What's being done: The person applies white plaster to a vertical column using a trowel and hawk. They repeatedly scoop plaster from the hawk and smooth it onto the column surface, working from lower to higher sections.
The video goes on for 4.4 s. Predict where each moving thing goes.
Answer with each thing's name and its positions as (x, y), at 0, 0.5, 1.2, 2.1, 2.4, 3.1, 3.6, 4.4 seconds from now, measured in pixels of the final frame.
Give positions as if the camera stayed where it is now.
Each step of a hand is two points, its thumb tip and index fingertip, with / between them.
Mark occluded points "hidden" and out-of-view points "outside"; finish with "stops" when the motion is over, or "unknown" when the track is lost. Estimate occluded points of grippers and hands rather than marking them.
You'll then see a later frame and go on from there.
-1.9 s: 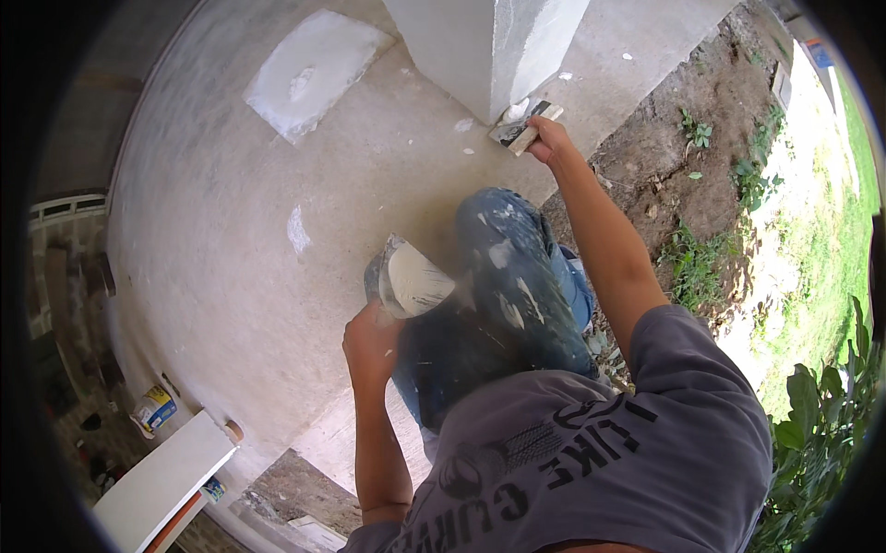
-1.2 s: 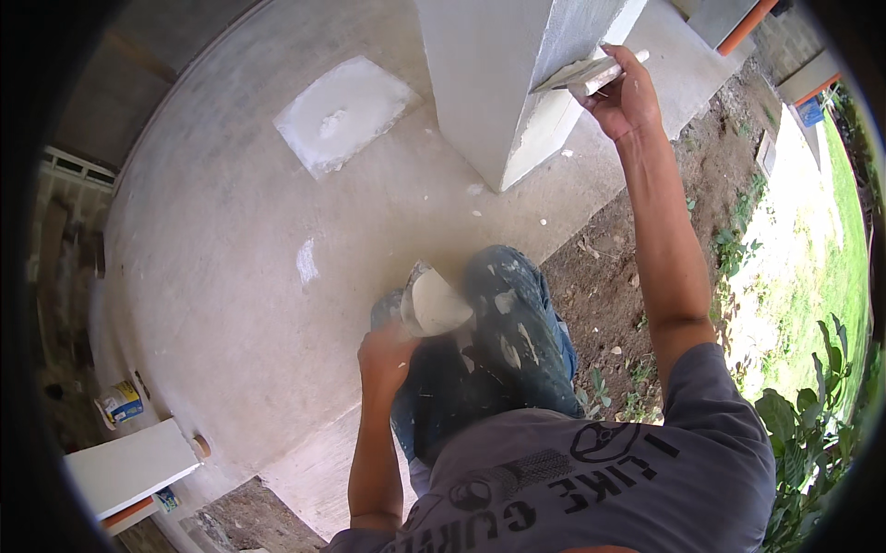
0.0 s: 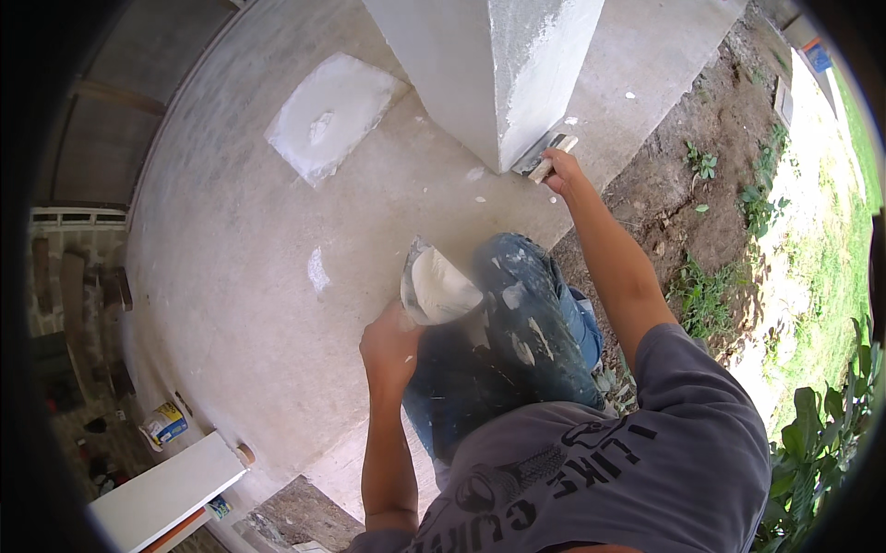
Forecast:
rounded wide plaster knife: (435, 288) (450, 274) (448, 252) (431, 300) (421, 318) (460, 247) (448, 232) (455, 267)
rectangular steel plaster scraper: (544, 155) (598, 12) (550, 225) (530, 176) (528, 172) (576, 96) (547, 196) outside
left hand: (419, 319)/(409, 312) (434, 308)/(422, 296) (410, 294)/(396, 289) (415, 335)/(403, 327) (411, 346)/(400, 341) (438, 281)/(424, 274) (425, 276)/(415, 263) (437, 302)/(427, 291)
right hand: (540, 153)/(540, 151) outside (552, 247)/(533, 202) (531, 174)/(528, 170) (522, 165)/(522, 162) (583, 115)/(574, 96) (563, 232)/(550, 203) outside

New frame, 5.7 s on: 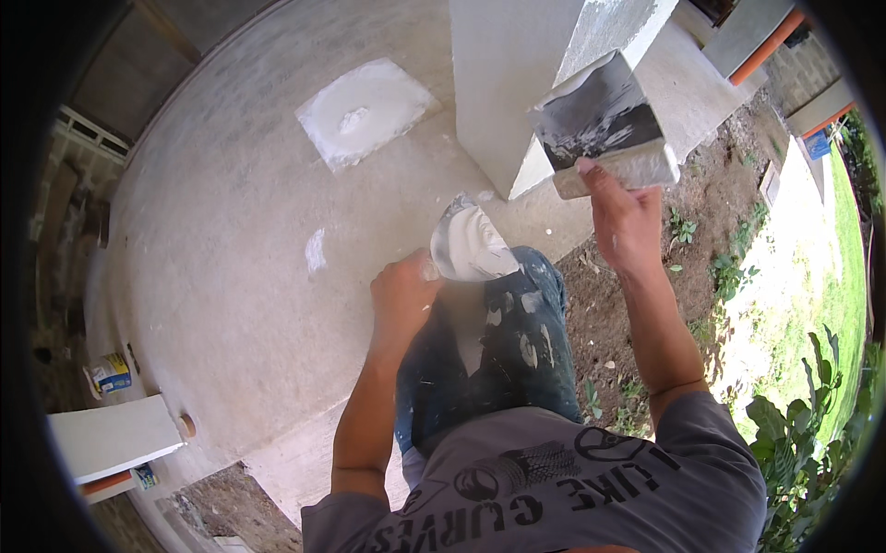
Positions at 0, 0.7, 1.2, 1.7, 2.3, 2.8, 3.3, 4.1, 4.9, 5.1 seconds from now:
rounded wide plaster knife: (468, 245) (375, 274) (360, 301) (370, 298) (369, 301) (375, 306) (386, 300) (447, 256) (508, 228) (491, 190)
rectangular steel plaster scraper: (602, 124) (468, 221) (487, 171) (462, 171) (477, 136) (485, 138) (542, 209) (614, 117) (558, 208) (560, 228)
left hand: (444, 275)/(430, 264) (370, 307)/(360, 301) (358, 329)/(347, 327) (367, 330)/(357, 321) (365, 332)/(356, 324) (370, 333)/(359, 327) (377, 330)/(369, 326) (421, 292)/(409, 279) (454, 241)/(444, 230) (443, 225)/(433, 217)
right hand: (586, 162)/(584, 139) (471, 215)/(469, 213) (494, 165)/(491, 165) (462, 169)/(463, 167) (478, 131)/(480, 131) (495, 137)/(493, 135) (537, 207)/(538, 205) (614, 143)/(610, 118) (589, 220)/(546, 181) (593, 252)/(549, 225)

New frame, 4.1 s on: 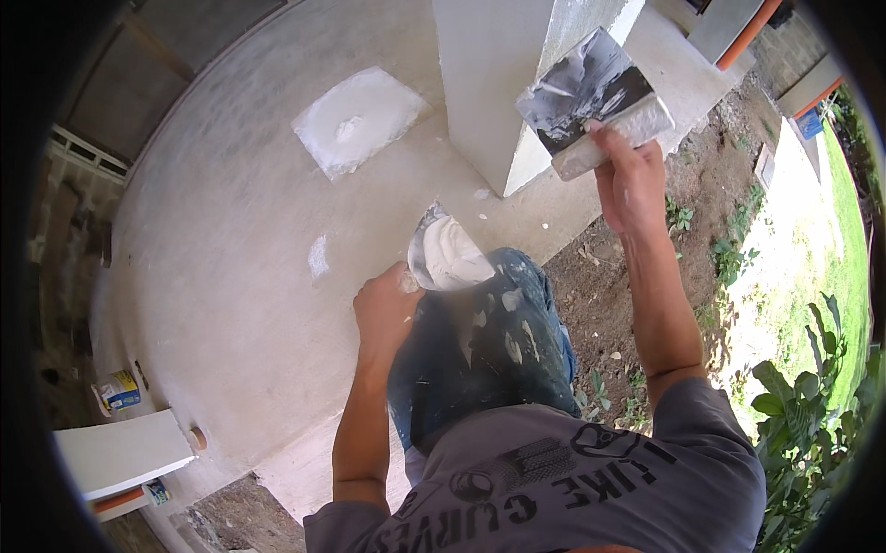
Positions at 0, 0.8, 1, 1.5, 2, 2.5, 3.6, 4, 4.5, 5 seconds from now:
rounded wide plaster knife: (444, 253) (499, 218) (481, 184) (485, 226) (434, 285) (451, 274) (499, 205) (496, 219) (468, 247) (461, 276)
rectangular steel plaster scraper: (592, 104) (545, 195) (549, 214) (589, 14) (584, 109) (579, 90) (545, 223) (560, 207) (567, 92) (562, 153)
left hand: (421, 289)/(409, 277) (448, 234)/(438, 224) (437, 220)/(427, 213) (454, 263)/(438, 255) (423, 316)/(410, 309) (434, 302)/(422, 293) (478, 237)/(463, 230) (458, 239)/(447, 234) (443, 276)/(428, 270) (443, 301)/(431, 295)
right hand: (594, 129)/(589, 105) (577, 206)/(531, 169) (583, 236)/(538, 212) (612, 54)/(601, 0) (582, 125)/(592, 93) (581, 104)/(587, 64) (555, 251)/(537, 219) (575, 234)/(558, 198) (576, 121)/(571, 81) (559, 169)/(568, 142)

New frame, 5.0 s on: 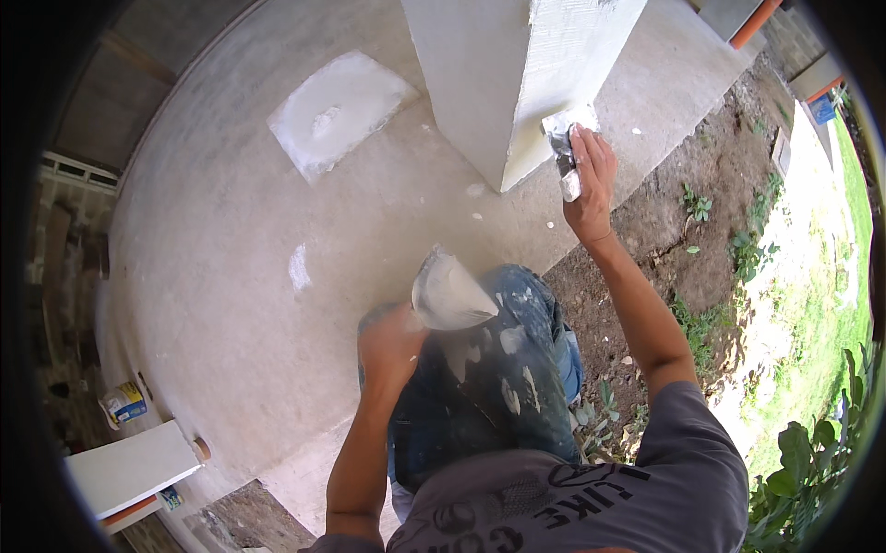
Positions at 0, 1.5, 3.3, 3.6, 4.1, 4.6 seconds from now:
rounded wide plaster knife: (448, 293) (428, 284) (359, 338) (363, 323) (387, 293) (447, 258)
rectangular steel plaster scraper: (568, 144) (540, 170) (472, 172) (462, 69) (421, 332) outside
left hand: (428, 323)/(415, 316) (411, 318)/(397, 311) (359, 366)/(345, 366) (361, 356)/(350, 346) (379, 321)/(367, 314) (425, 311)/(409, 294)
right hand: (564, 163)/(574, 130) (537, 156)/(537, 155) (476, 161)/(472, 159) (461, 48)/(461, 60) (448, 361)/(409, 325) (587, 10)/outside

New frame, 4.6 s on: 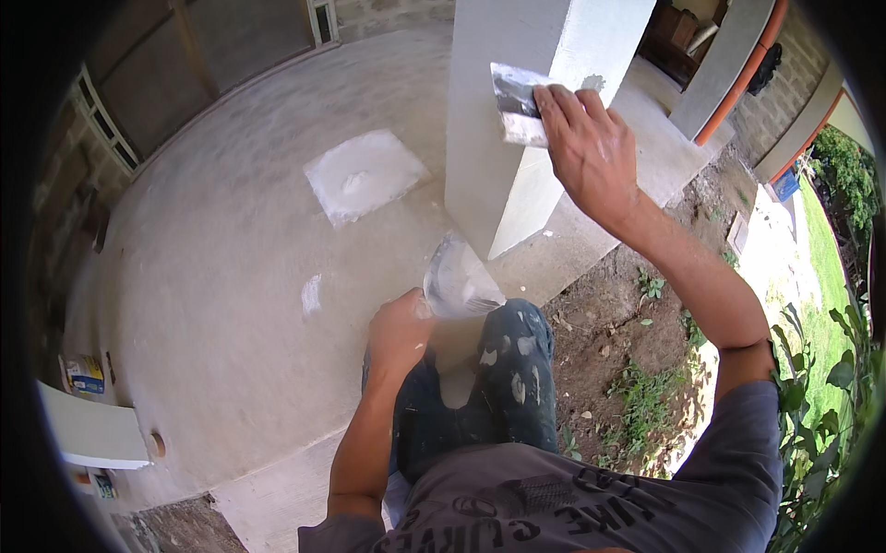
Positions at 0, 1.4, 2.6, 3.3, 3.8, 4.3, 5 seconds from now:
rounded wide plaster knife: (457, 281) (465, 266) (501, 349) (488, 257) (477, 248) (456, 320) (457, 329)
rectangular steel plaster scraper: (523, 104) (540, 229) (523, 278) (569, 267) (623, 148) (563, 176) (615, 123)
left hand: (436, 317)/(424, 305) (417, 293)/(407, 285) (474, 357)/(462, 341) (448, 274)/(431, 264) (448, 275)/(432, 266) (436, 343)/(425, 335) (438, 348)/(428, 339)
right hand: (558, 133)/(545, 93) (566, 248)/(538, 210) (545, 235)/(526, 249) (580, 285)/(575, 249) (624, 176)/(626, 143) (574, 191)/(566, 163) (613, 143)/(622, 117)

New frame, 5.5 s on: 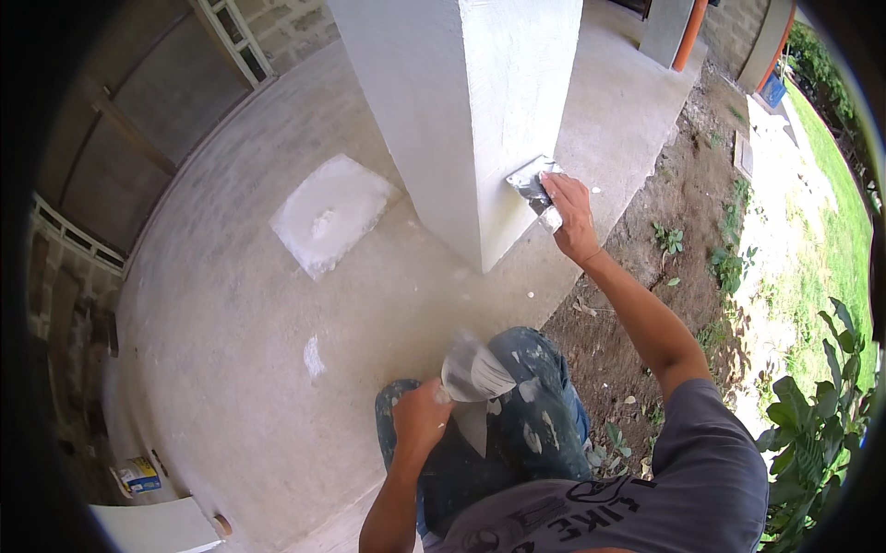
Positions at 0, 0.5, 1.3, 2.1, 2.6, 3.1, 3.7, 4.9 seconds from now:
rounded wide plaster knife: (472, 371) (485, 360) (487, 318) (487, 349) (486, 355) (495, 325) (476, 309) (519, 292)
rectangular steel plaster scraper: (536, 188) (514, 157) (566, 26) (536, 119) (531, 187) outside (598, 14) (610, 239)
left hand: (456, 398)/(443, 389) (469, 386)/(453, 378) (465, 348)/(448, 338) (472, 374)/(458, 364) (472, 383)/(459, 372) (476, 359)/(461, 343) (458, 350)/(439, 339) (485, 310)/(468, 305)
right hand: (550, 203)/(541, 172) (525, 183)/(517, 135) (582, 59)/(576, 16) (545, 145)/(535, 95) (529, 167)/(523, 166) outside (611, 37)/outside (620, 271)/(611, 253)

